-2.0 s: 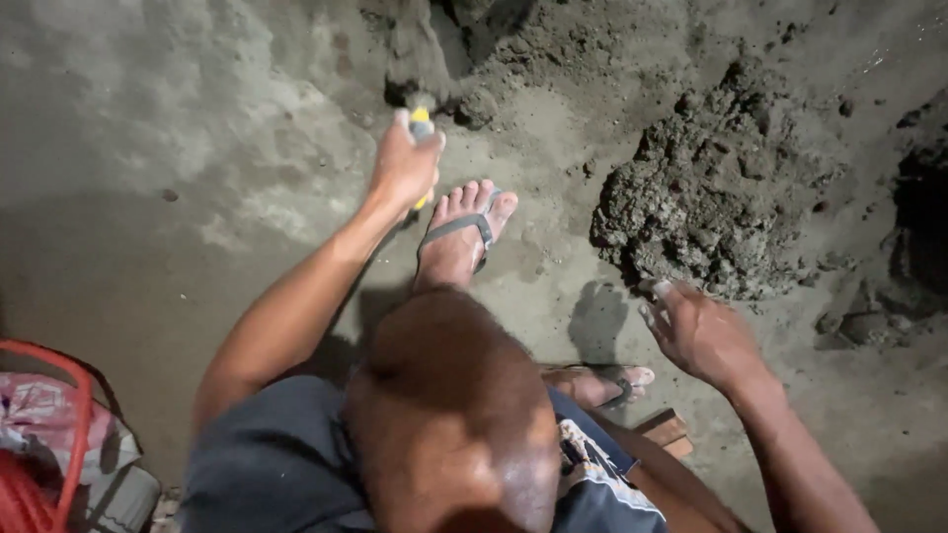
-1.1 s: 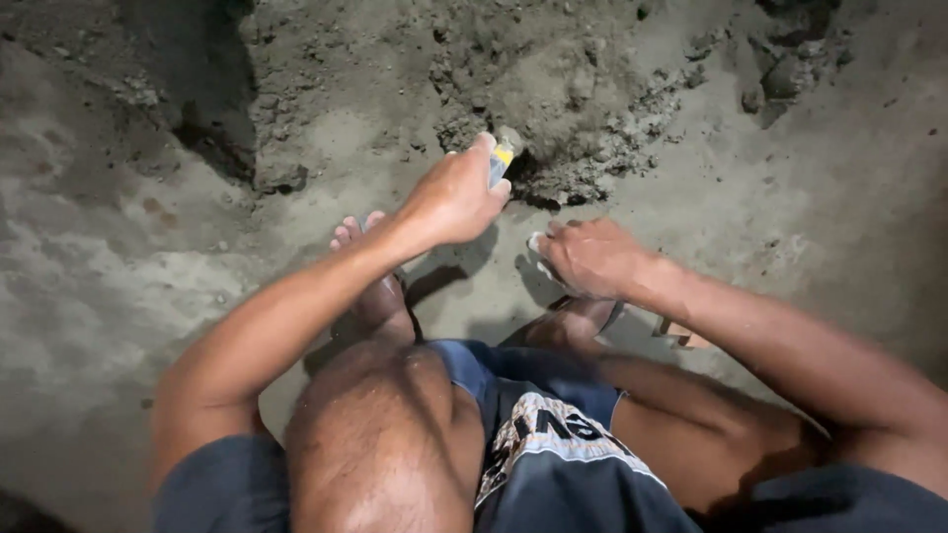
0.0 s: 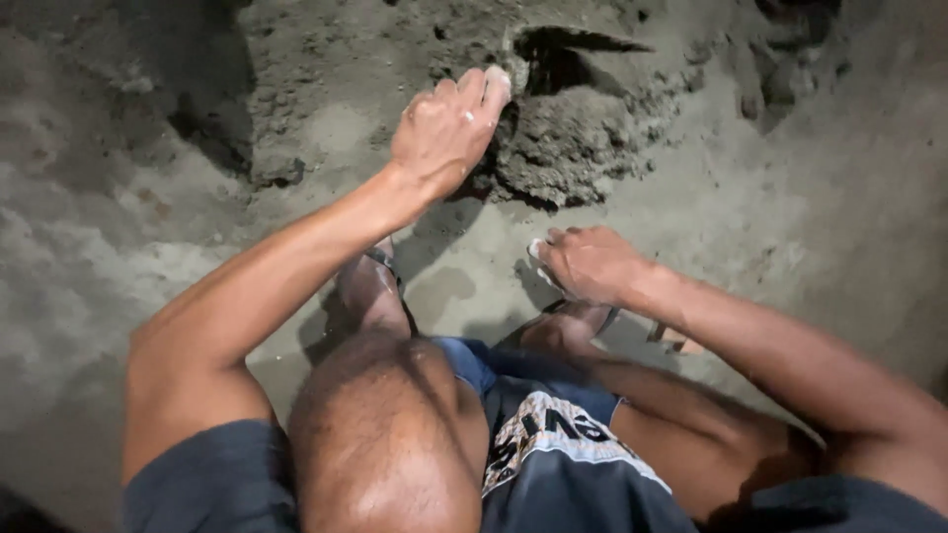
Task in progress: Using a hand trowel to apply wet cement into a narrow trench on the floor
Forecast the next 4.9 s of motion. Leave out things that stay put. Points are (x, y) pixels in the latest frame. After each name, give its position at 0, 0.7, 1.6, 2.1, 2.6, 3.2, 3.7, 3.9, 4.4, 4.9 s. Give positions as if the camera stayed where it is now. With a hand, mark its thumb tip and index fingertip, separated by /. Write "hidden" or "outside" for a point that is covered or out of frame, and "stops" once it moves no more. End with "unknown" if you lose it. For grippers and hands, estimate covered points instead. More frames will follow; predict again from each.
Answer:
hand trowel with yellow and grey handle: (518, 62) (258, 318) (174, 201) (441, 159) (638, 95) (690, 25) (734, 89) (790, 106) (726, 88) (700, 85)
left hand: (470, 91)/(483, 82) (280, 318)/(278, 323) (218, 222)/(203, 228) (447, 214)/(437, 206) (542, 264)/(518, 206) (604, 324)/(581, 270) (644, 263)/(611, 251) (617, 278)/(599, 276) (597, 314)/(577, 274) (626, 306)/(599, 275)
right hand: (543, 258)/(553, 260) (517, 256)/(527, 240) (524, 229)/(544, 242) (489, 257)/(497, 247) (633, 143)/(642, 158) (697, 72)/(720, 58) (738, 149)/(753, 138) (779, 153)/(789, 161) (721, 148)/(740, 151) (750, 144)/(726, 146)

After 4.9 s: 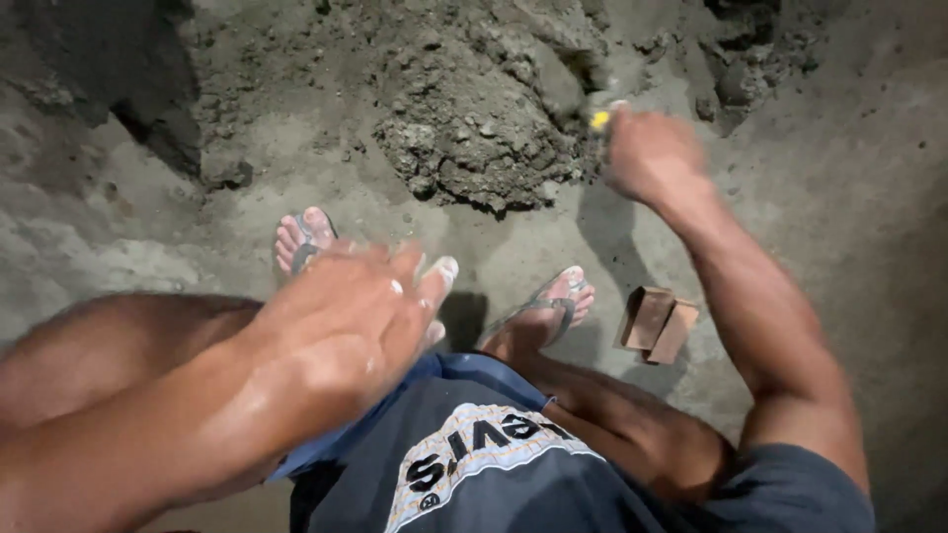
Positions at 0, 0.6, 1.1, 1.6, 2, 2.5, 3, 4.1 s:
hand trowel with yellow and grey handle: (587, 95) (624, 56) (652, 54) (691, 43) (586, 91) (559, 96) (675, 8) (633, 224)
left hand: (435, 318)/(438, 285) (416, 315)/(429, 277) (416, 320)/(411, 299) (425, 325)/(432, 276) (422, 338)/(429, 321) (408, 327)/(416, 298) (407, 332)/(399, 314) (387, 322)/(398, 304)
right hand: (636, 155)/(620, 156) (625, 120)/(643, 108) (636, 103)/(677, 72) (687, 95)/(706, 83) (583, 133)/(595, 131) (571, 150)/(571, 150) (664, 30)/outside (664, 276)/(662, 274)

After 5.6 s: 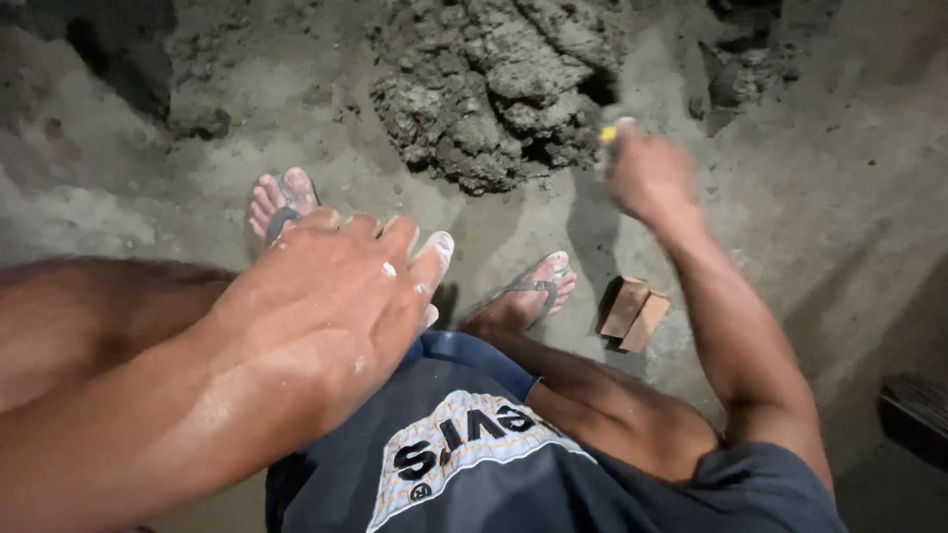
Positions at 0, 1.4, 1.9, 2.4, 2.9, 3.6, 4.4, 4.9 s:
hand trowel with yellow and grey handle: (601, 110) (626, 51) (647, 87) (652, 115) (641, 77) (657, 64) (665, 73) (684, 58)
left hand: (427, 296)/(427, 269) (450, 325)/(477, 230) (408, 311)/(398, 247) (414, 275)/(390, 246) (412, 271)/(390, 244) (393, 286)/(373, 239) (279, 232)/(283, 177) (417, 265)/(407, 243)
right hand: (623, 166)/(622, 159) (636, 113)/(666, 67) (646, 165)/(668, 139) (682, 171)/(688, 165) (650, 78)/(654, 113) (658, 87)/(673, 91) (654, 123)/(667, 120) (671, 131)/(675, 124)

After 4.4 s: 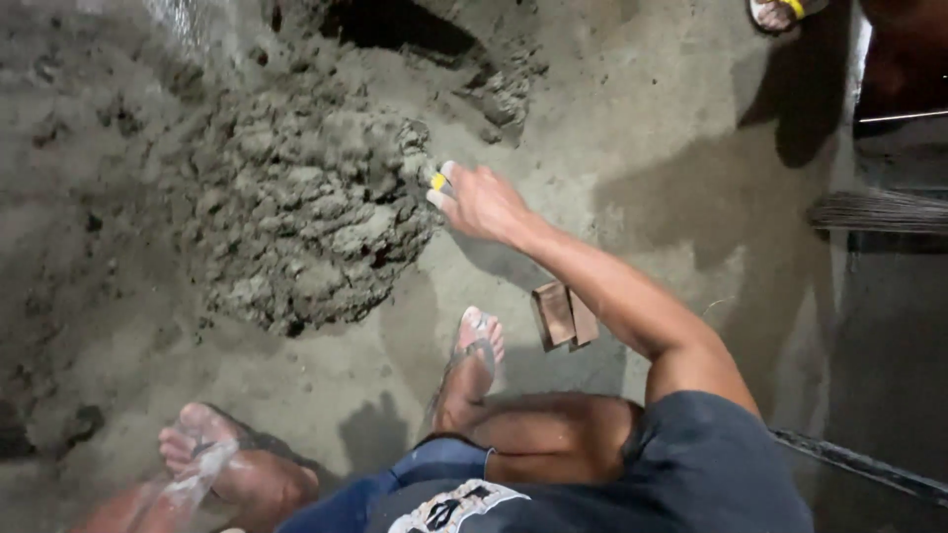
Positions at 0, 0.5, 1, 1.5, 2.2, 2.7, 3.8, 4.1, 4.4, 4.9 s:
hand trowel with yellow and grey handle: (421, 163) (420, 151) (434, 166) (414, 160) (368, 126) (488, 200) (406, 189) (417, 147) (464, 105) (414, 189)
left hand: (170, 508)/(142, 463) (332, 429)/(314, 415) outside/(255, 453) outside/(218, 505) outside/(255, 482) outside/(164, 527) (223, 530)/(217, 461) (252, 509)/(263, 446) outside/(206, 492) (278, 520)/(249, 524)
right hand: (438, 204)/(452, 190) (448, 208)/(455, 193) (459, 188)/(472, 190) (443, 202)/(449, 182) (407, 150)/(397, 135) (514, 238)/(518, 231) (416, 202)/(444, 221) (428, 164)/(457, 162) (464, 121)/(493, 120) (427, 220)/(440, 212)

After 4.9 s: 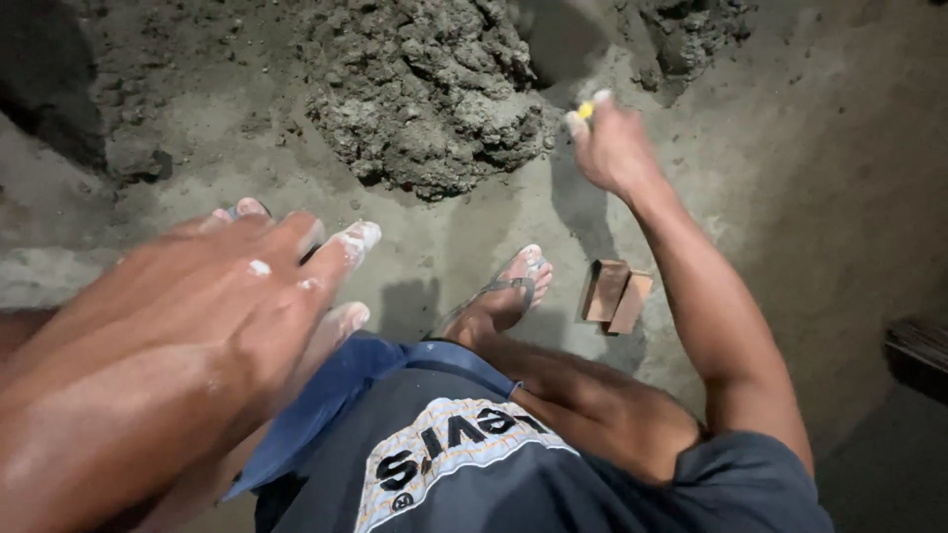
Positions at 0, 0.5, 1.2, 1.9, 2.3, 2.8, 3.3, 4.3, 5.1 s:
hand trowel with yellow and grey handle: (575, 80) (660, 48) (511, 107) outside (487, 12) (620, 198) (501, 146) (567, 52) outside
left hand: (355, 319)/(318, 311) (341, 337)/(298, 325) (333, 333)/(341, 249) (263, 371)/(268, 326) (265, 365)/(266, 315) (279, 293)/(289, 258) (313, 348)/(310, 315) (290, 296)/(300, 215) (307, 311)/(317, 248)
right hand: (572, 119)/(585, 119) (660, 87)/(684, 87) (534, 116)/(531, 179) (604, 0)/outside (548, 17)/(554, 34) (653, 232)/(664, 244) (496, 183)/(504, 181) (553, 108)/(573, 86) (659, 27)/(675, 3)

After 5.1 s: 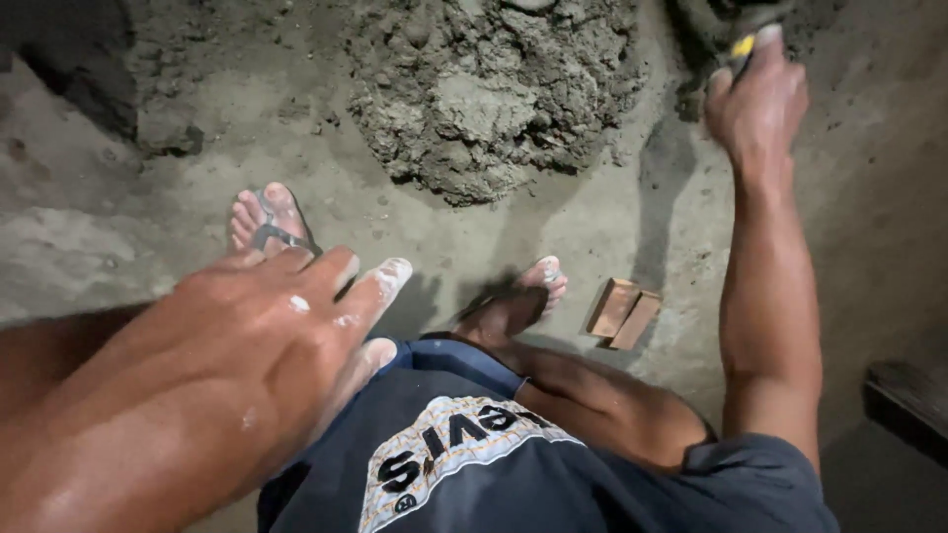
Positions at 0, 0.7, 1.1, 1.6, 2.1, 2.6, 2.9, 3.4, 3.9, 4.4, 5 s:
hand trowel with yellow and grey handle: (735, 27) (658, 19) (611, 14) (722, 144) (590, 148) (622, 116) (638, 100) (652, 99) (666, 127) (645, 161) (644, 138)
left hand: (375, 358)/(384, 289) (405, 340)/(391, 327) (408, 350)/(393, 335) (366, 325)/(383, 290) (379, 392)/(389, 313) (394, 353)/(405, 281) (390, 344)/(388, 304) (379, 338)/(387, 316) (385, 369)/(379, 292) (402, 367)/(391, 328) (420, 359)/(407, 321)
right hand: (723, 74)/(743, 52) outside (636, 52)/(644, 60) (706, 196)/(729, 208) (575, 175)/(595, 182) (603, 153)/(616, 162) (606, 138)/(617, 142) (631, 144)/(655, 148) (661, 176)/(676, 192) (633, 200)/(653, 185) (636, 185)/(649, 148)

